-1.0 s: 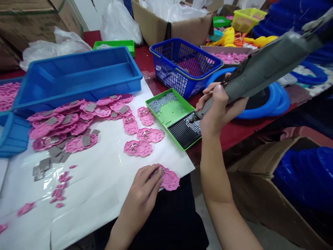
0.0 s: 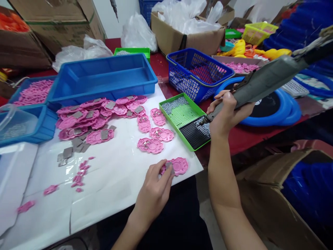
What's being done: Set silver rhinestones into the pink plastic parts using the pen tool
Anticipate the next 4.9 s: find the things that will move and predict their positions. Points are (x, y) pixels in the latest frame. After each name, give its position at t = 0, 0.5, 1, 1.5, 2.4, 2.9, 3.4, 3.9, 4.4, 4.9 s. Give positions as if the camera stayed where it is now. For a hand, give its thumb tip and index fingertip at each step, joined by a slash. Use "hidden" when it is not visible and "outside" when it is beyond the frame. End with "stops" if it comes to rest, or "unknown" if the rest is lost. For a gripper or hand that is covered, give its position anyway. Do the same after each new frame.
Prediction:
grey electric screwdriver (pen tool): (258, 85) (258, 85) (225, 158) (209, 157) (210, 164) (210, 163) (211, 162) (267, 115) (250, 68) (247, 79)
pink plastic shell: (175, 167) (176, 166) (174, 167) (174, 167) (175, 167) (175, 168) (175, 167) (176, 168) (182, 171) (182, 174)
small grey cover plate: (169, 166) (170, 170) (169, 168) (168, 167) (170, 168) (170, 168) (170, 167) (171, 168) (176, 167) (178, 166)
left hand: (170, 176)/(176, 165) (172, 174)/(174, 166) (167, 177)/(176, 169) (164, 177)/(176, 169) (171, 176)/(177, 171) (170, 177)/(177, 171) (173, 176)/(177, 171) (167, 177)/(178, 172) (173, 182)/(182, 173) (177, 174)/(179, 172)
right hand: (228, 91)/(234, 94) (228, 91)/(239, 92) (193, 161)/(199, 147) (187, 157)/(194, 143) (186, 161)/(197, 147) unknown

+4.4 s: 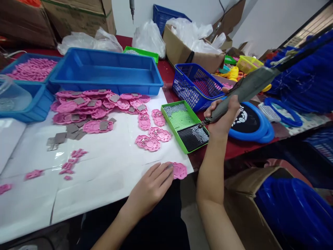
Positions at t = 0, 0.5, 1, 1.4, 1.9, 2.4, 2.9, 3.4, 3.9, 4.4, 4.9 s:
grey electric screwdriver (pen tool): (243, 92) (240, 99) (239, 100) (231, 140) (214, 135) (216, 139) (210, 139) (228, 140) (252, 103) (242, 104) (249, 139)
left hand: (165, 180)/(175, 173) (170, 173)/(173, 171) (173, 170)/(175, 161) (173, 169)/(174, 156) (173, 169)/(175, 156) (173, 169)/(174, 157) (172, 169)/(175, 159) (176, 169)/(178, 160) (174, 171)/(181, 169) (178, 176)/(177, 163) (175, 174)/(178, 156)
right hand: (235, 95)/(222, 96) (228, 101)/(214, 106) (231, 101)/(217, 106) (217, 146)/(197, 141) (197, 145)/(185, 142) (204, 150)/(185, 143) (196, 155)/(180, 151) (220, 147)/(197, 145) (243, 105)/(224, 110) (235, 106)/(218, 109) (265, 135)/(225, 127)

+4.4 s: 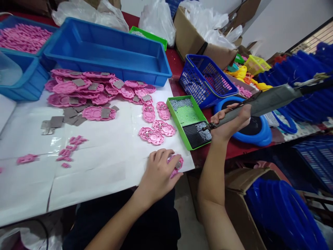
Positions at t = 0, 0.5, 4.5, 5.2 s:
grey electric screwdriver (pen tool): (258, 106) (267, 142) (229, 126) (278, 116)
pink plastic shell: (175, 163) (176, 164) (120, 107) (120, 107)
small grey cover plate: (178, 165) (178, 164) (126, 106) (126, 106)
left hand: (180, 171)/(180, 159) (178, 169)/(182, 152) (130, 171)/(137, 164) (130, 179)/(140, 171)
right hand: (250, 106)/(230, 108) (287, 140)/(240, 128) (247, 123)/(227, 109) (257, 115)/(236, 113)

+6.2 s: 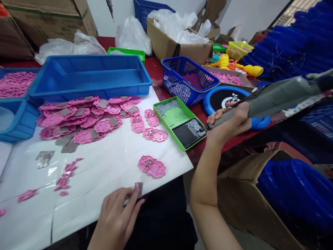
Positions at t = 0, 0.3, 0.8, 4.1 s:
grey electric screwdriver (pen tool): (265, 102) (255, 103) (246, 101) (166, 139)
pink plastic shell: (152, 167) (152, 167) (153, 167) (165, 172)
small grey cover plate: (138, 190) (138, 189) (146, 158) (156, 169)
left hand: (138, 199)/(142, 183) (134, 197)/(141, 188) (148, 166)/(157, 161) (161, 179)/(167, 171)
right hand: (244, 103)/(226, 107) (237, 105)/(222, 109) (233, 103)/(219, 108) (152, 148)/(153, 143)

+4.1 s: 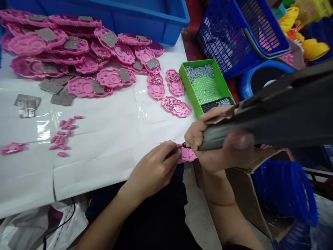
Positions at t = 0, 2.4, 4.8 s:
small grey cover plate: (177, 149) (178, 158) (178, 158)
left hand: (179, 160)/(187, 153) (187, 181)/(185, 182) (185, 185)/(193, 188)

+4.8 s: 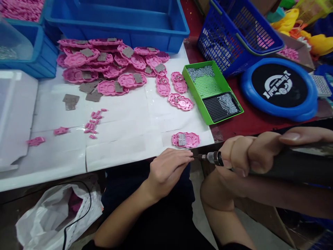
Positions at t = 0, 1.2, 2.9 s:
grey electric screwdriver (pen tool): (281, 161) (260, 130) (227, 127)
left hand: (188, 163)/(195, 160) (181, 144)/(184, 148) (180, 143)/(184, 147)
right hand: (315, 168)/(294, 143) (274, 133)/(232, 121) (235, 132)/(206, 121)

